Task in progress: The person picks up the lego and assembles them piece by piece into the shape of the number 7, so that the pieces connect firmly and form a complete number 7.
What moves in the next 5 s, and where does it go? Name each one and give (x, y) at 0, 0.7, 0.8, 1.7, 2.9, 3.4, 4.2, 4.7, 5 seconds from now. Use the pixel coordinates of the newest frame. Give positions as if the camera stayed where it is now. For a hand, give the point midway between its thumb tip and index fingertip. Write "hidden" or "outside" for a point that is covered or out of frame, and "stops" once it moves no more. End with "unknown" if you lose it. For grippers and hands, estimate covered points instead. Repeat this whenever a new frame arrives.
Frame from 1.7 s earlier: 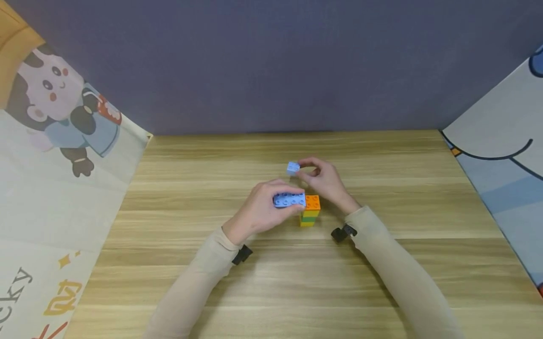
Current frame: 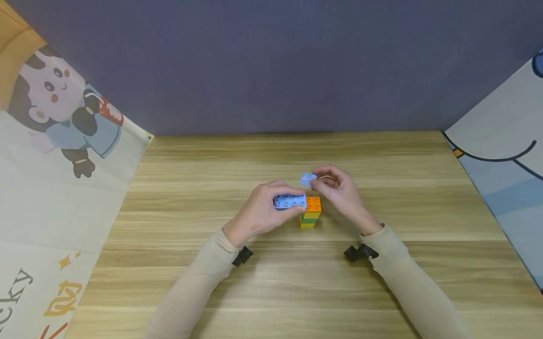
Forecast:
small light blue square brick: (308, 180) (316, 190) (315, 192) (314, 200) stops
left hand: (307, 204) (307, 204) (307, 204) (308, 204) (307, 204) (295, 205) (289, 207) stops
right hand: (315, 178) (326, 189) (325, 191) (321, 202) (318, 205) (319, 207) (321, 207) (318, 217) (318, 217)

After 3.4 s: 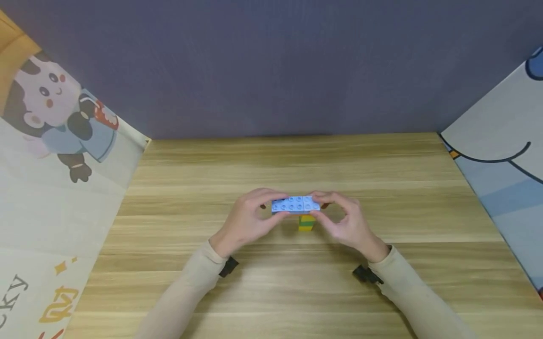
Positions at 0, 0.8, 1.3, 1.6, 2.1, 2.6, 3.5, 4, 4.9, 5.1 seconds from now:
small light blue square brick: (311, 203) (311, 204) (311, 203) (311, 204) (312, 201) (310, 195) (303, 187) (297, 186) stops
multicolored lego number 7 assembly: (304, 213) (305, 214) (305, 214) (305, 214) (305, 212) (304, 211) (300, 207) (297, 205) stops
left hand: (292, 208) (285, 210) (286, 210) (286, 210) (287, 207) (282, 197) (275, 192) stops

